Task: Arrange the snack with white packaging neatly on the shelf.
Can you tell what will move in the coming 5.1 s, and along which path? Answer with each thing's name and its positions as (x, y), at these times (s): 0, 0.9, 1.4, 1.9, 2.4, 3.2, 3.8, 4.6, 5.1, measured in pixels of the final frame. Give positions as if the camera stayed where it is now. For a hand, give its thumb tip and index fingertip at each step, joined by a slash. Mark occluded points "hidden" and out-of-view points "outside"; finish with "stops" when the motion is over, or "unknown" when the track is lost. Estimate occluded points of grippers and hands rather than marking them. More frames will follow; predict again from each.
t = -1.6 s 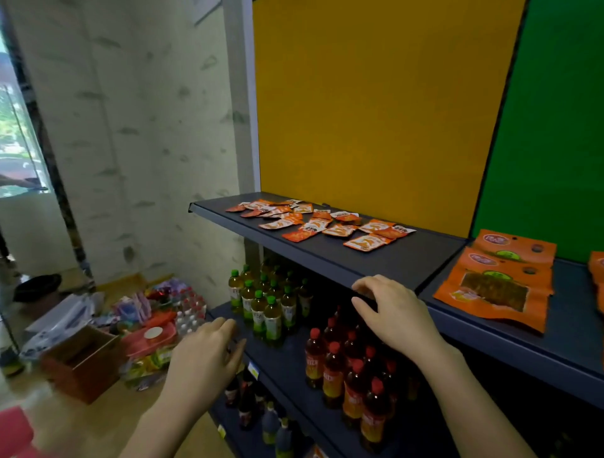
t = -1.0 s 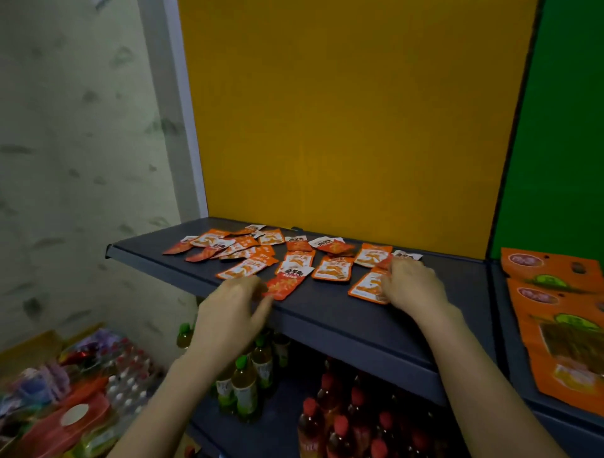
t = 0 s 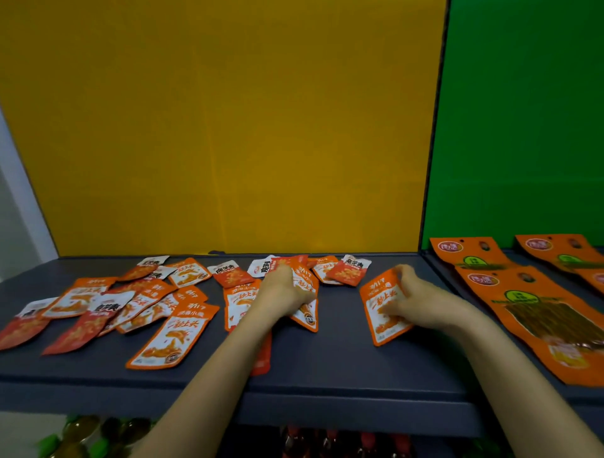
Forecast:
white and orange snack packet: (385, 307) (326, 272) (329, 269) (331, 268) (329, 268) (336, 258) (405, 252) hidden hidden
white and orange snack packet: (327, 269) hidden hidden hidden hidden hidden (384, 220) outside hidden
white and orange snack packet: (302, 296) (170, 332) (173, 318) (242, 286) (244, 282) (234, 269) (238, 223) outside outside
white and orange snack packet: (173, 336) (193, 337) (170, 354) (248, 312) (247, 306) (244, 295) (264, 235) outside outside
white and orange snack packet: (242, 302) (242, 302) (242, 302) (242, 302) (235, 317) (232, 313) (278, 248) outside outside
left hand: (314, 290)/(294, 281) (187, 321)/(161, 304) (195, 315)/(186, 297) (258, 283)/(237, 278) (259, 285)/(238, 273) (250, 269)/(237, 256) (256, 210)/(258, 208) outside outside
right hand: (381, 304)/(391, 267) (316, 265)/(330, 261) (317, 270)/(334, 252) (324, 265)/(340, 240) (323, 264)/(338, 239) (326, 253)/(348, 226) (392, 236)/(390, 228) unknown

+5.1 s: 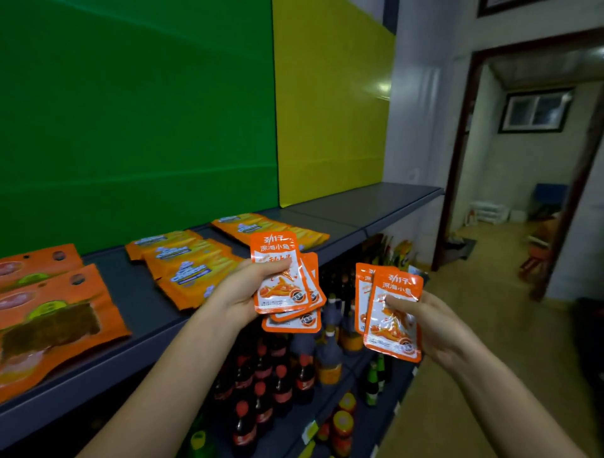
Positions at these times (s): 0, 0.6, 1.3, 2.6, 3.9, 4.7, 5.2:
white and orange snack packet: (394, 314) (408, 238) (367, 204) (289, 213) stops
white and orange snack packet: (364, 297) (388, 229) (352, 198) (292, 197) (315, 217) stops
white and orange snack packet: (277, 272) (334, 224) (347, 202) (297, 187) (306, 189) (325, 193) (320, 191)
white and orange snack packet: (302, 291) (355, 231) (372, 214) (320, 196) (327, 192) (346, 196) (341, 195)
white and orange snack packet: (293, 320) (359, 239) (394, 202) (329, 195) (328, 200) (347, 205) (342, 220)
left hand: (294, 265)/(295, 265) (346, 215)/(343, 213) (347, 196)/(350, 196) (289, 194)/(289, 193) (296, 191)/(296, 193) (318, 191)/(317, 190) (309, 193)/(315, 194)
right hand: (380, 298)/(378, 293) (399, 231)/(397, 228) (357, 197)/(354, 196) (288, 206)/(294, 210) (310, 209)/(323, 212) (320, 190)/(322, 204) (330, 211)/(339, 222)

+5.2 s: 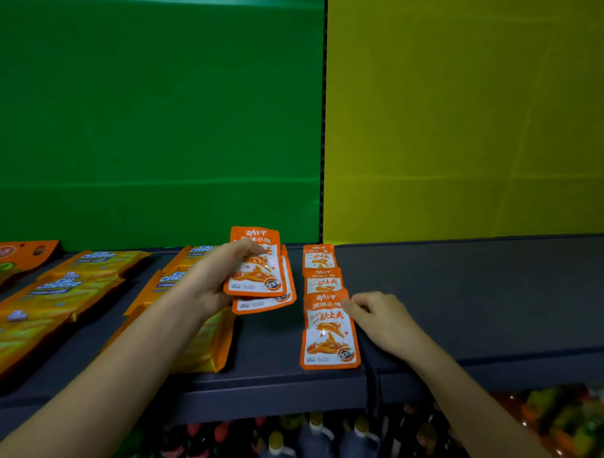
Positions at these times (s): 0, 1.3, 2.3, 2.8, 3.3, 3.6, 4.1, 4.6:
white and orange snack packet: (256, 262) (399, 258) (389, 255) (420, 256) hidden hidden hidden hidden
white and orange snack packet: (269, 291) (404, 295) (432, 289) (444, 279) hidden hidden hidden hidden
white and orange snack packet: (329, 330) (356, 332) (356, 332) (356, 332) hidden hidden hidden hidden
left hand: (268, 254)/(273, 259) (392, 280)/(384, 276) (405, 267)/(378, 264) (235, 332)/(204, 330) unknown
right hand: (339, 294)/(355, 322) (397, 253)/(420, 266) (394, 245)/(402, 253) (337, 272)/(329, 265) outside unknown

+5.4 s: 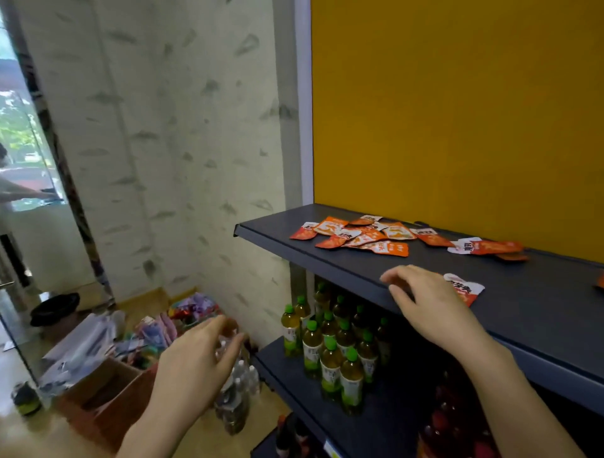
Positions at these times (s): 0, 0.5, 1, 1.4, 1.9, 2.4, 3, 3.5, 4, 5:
white and orange snack packet: (330, 226) (330, 226) (330, 226) (333, 225) (364, 231) (364, 242) (362, 242) (362, 235) (356, 214) outside
white and orange snack packet: (366, 238) (366, 238) (366, 238) (366, 238) hidden hidden hidden (344, 250) (352, 238) outside
white and orange snack packet: (387, 248) (387, 248) (387, 248) (394, 251) (399, 252) (409, 234) (395, 225) (396, 218) (402, 210) hidden
white and orange snack packet: (397, 231) (397, 231) (397, 231) (397, 231) (397, 231) (397, 231) hidden hidden (390, 210) hidden
left hand: (248, 332)/(240, 328) (291, 242)/(288, 243) (328, 219)/(316, 221) (338, 226)/(327, 221) (366, 231)/(369, 224) (366, 240)/(361, 232) (364, 245)/(367, 223) (365, 239)/(364, 222) (361, 208)/(366, 201) unknown
right hand: (388, 280)/(375, 273) (373, 241)/(377, 237) (377, 233)/(386, 239) (376, 240)/(412, 232) (382, 241)/(431, 222) (398, 228)/(426, 215) (387, 228)/(407, 224) (394, 223)/(405, 223) (398, 202)/(410, 202) unknown

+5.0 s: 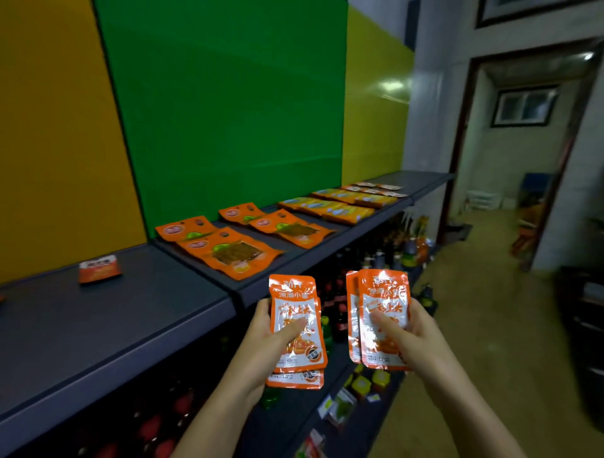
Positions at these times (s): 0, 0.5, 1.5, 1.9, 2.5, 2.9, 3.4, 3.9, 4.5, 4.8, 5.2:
white and orange snack packet: (296, 323) (409, 281) (441, 213) (432, 196) (392, 175) (391, 174) (397, 172) (394, 172) (404, 173) (406, 175) (394, 173)
white and orange snack packet: (296, 378) (410, 309) (451, 224) (450, 204) (412, 182) (411, 180) (416, 177) (409, 176) (420, 175) (423, 177) (418, 179)
white and orange snack packet: (384, 319) (489, 295) (486, 213) (452, 193) (414, 180) (404, 185) (409, 185) stops
white and orange snack packet: (354, 316) (463, 289) (473, 213) (445, 193) (412, 169) (410, 167) (417, 164) (399, 172) (404, 168) stops
left hand: (305, 315)/(297, 302) (417, 274)/(410, 266) (447, 208)/(441, 204) (438, 189)/(434, 188) (398, 171)/(391, 169) (395, 170)/(389, 168) (403, 167)/(394, 167) (395, 167)/(389, 169) (404, 168)/(399, 169) (408, 171)/(403, 172) (407, 178)/(402, 181)
right hand: (371, 311)/(374, 302) (479, 286)/(483, 283) (480, 210)/(483, 209) (447, 190)/(443, 191) (408, 180)/(407, 177) (400, 183)/(398, 182) (403, 166)/(401, 172) (385, 174)/(388, 178) (384, 164)/(386, 173) (400, 168)/(404, 168) (393, 166)/(397, 167)

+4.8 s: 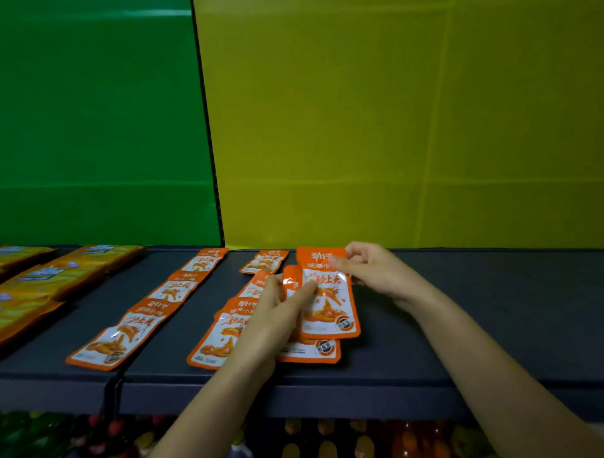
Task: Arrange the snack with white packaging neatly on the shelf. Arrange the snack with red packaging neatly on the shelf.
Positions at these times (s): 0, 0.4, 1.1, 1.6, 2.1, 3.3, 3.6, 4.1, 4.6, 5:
white and orange snack packet: (327, 293) (360, 267) (345, 290) hidden hidden hidden hidden hidden hidden hidden
white and orange snack packet: (310, 348) (347, 339) (358, 342) (342, 345) hidden hidden hidden hidden hidden hidden
left hand: (315, 283)/(310, 279) (344, 306)/(327, 308) (348, 303)/(325, 307) (127, 313)/(130, 322) outside unknown
right hand: (326, 258)/(339, 266) (365, 242)/(374, 250) (352, 264)/(362, 266) (272, 257)/(264, 249) outside outside outside outside outside outside

